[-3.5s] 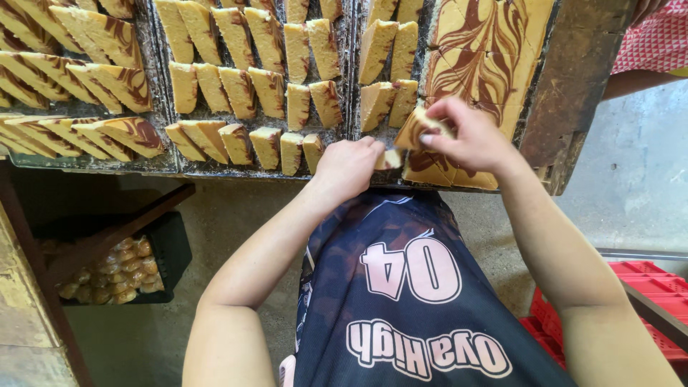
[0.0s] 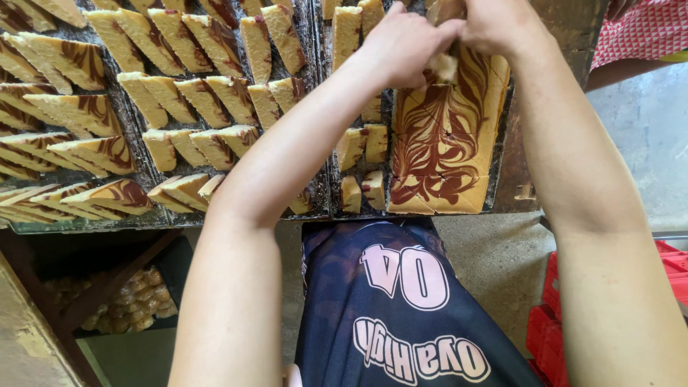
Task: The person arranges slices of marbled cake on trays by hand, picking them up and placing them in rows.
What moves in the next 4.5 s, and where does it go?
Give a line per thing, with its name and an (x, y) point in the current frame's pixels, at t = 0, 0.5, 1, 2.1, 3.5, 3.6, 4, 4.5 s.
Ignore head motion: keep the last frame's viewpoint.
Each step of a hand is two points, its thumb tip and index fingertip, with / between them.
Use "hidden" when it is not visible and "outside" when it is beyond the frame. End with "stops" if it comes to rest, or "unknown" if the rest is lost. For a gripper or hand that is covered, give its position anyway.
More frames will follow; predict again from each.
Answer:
marbled cake slice: hidden hidden (443, 83) (402, 83) stops
marbled cake slice: (442, 67) hidden hidden (410, 73) (376, 55) stops
marbled cake slice: (446, 13) (437, 31) (437, 31) (437, 31) hidden hidden hidden hidden
marbled cake slice: hidden hidden (412, 121) (404, 132) (388, 114) (387, 114) (385, 112) (381, 109)
marbled cake slice: hidden hidden hidden hidden hidden hidden (385, 171) (411, 182)
right hand: (449, 26)/(455, 6) (390, 103)/(408, 83) (433, 84)/(423, 67) (403, 150)/(410, 117) (390, 181)/(396, 147) (391, 181)/(395, 146) (398, 168)/(392, 143) (421, 150)/(409, 127)

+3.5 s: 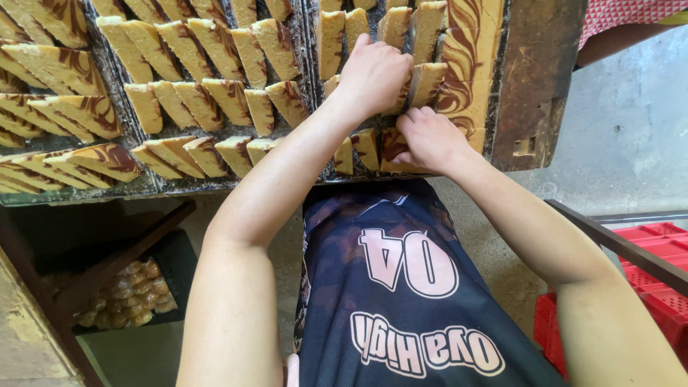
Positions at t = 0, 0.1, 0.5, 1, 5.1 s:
marbled cake slice: hidden hidden (394, 153) (420, 165) (425, 109)
marbled cake slice: hidden hidden (412, 132) (420, 122) (450, 108)
left hand: (386, 77)/(396, 71) (387, 81)/(396, 70) (405, 106)/(397, 92) (400, 167)/(417, 146) unknown
right hand: (399, 164)/(407, 129) (399, 163)/(405, 128) (408, 150)/(403, 124) (432, 133)/(421, 108) outside

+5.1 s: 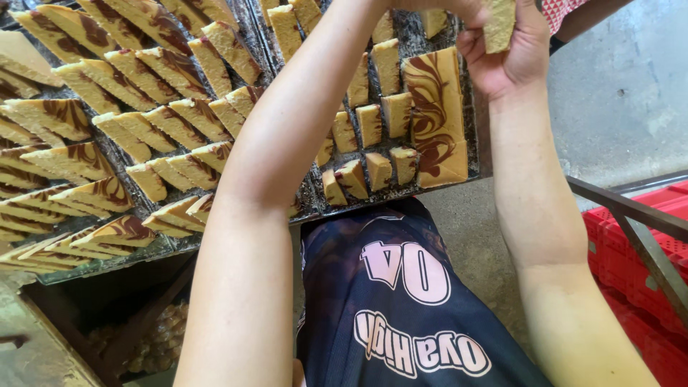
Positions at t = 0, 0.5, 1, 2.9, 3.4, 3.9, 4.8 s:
marbled cake slice: (498, 24) (430, 17) hidden hidden hidden hidden hidden
marbled cake wedge: (441, 65) (441, 66) (484, 52) hidden hidden hidden hidden
marbled cake wedge: hidden hidden hidden (460, 96) (460, 96) (519, 88) (458, 109)
marbled cake wedge: hidden hidden hidden (436, 121) (436, 121) (436, 121) (511, 97)
right hand: outside (433, 64)/(453, 52) (495, 56)/(505, 50) (474, 90)/(484, 88) (465, 102)/(481, 94) (527, 86)/(526, 82) (544, 91)/(518, 84)

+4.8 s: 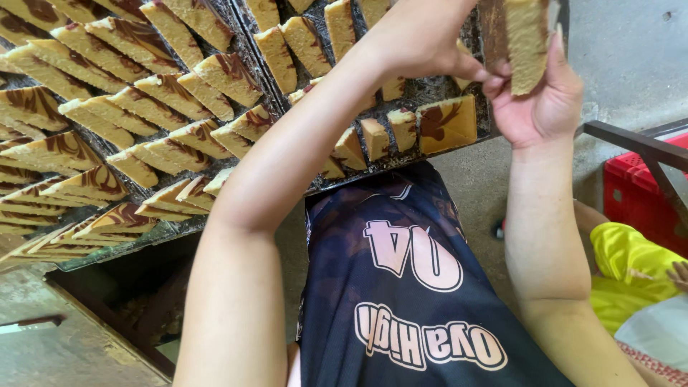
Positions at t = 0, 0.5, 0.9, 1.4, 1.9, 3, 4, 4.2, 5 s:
marbled cake wedge: (464, 65) (431, 63) (421, 61) (392, 59) (392, 59) (392, 59) hidden hidden hidden
marbled cake wedge: (526, 45) (455, 58) (432, 54) (432, 54) (432, 54) (432, 54) hidden hidden hidden
marbled cake wedge: (456, 116) (456, 116) (449, 112) (486, 86) (509, 77) (406, 124) hidden hidden hidden
marbled cake wedge: (435, 135) (435, 135) (435, 135) hidden hidden (399, 112) hidden hidden hidden
left hand: (476, 74)/outside (443, 60)/(436, 36) (408, 53)/(414, 37) (465, 117)/(462, 111) (470, 102)/(467, 55) (395, 106)/(392, 89) outside outside outside
right hand: (568, 37)/(537, 31) (450, 77)/(463, 40) (462, 98)/(477, 98) (505, 74)/(527, 62) (557, 52)/(549, 51) (420, 118)/(434, 78) (468, 164)/(477, 167) (489, 190)/(502, 189) outside

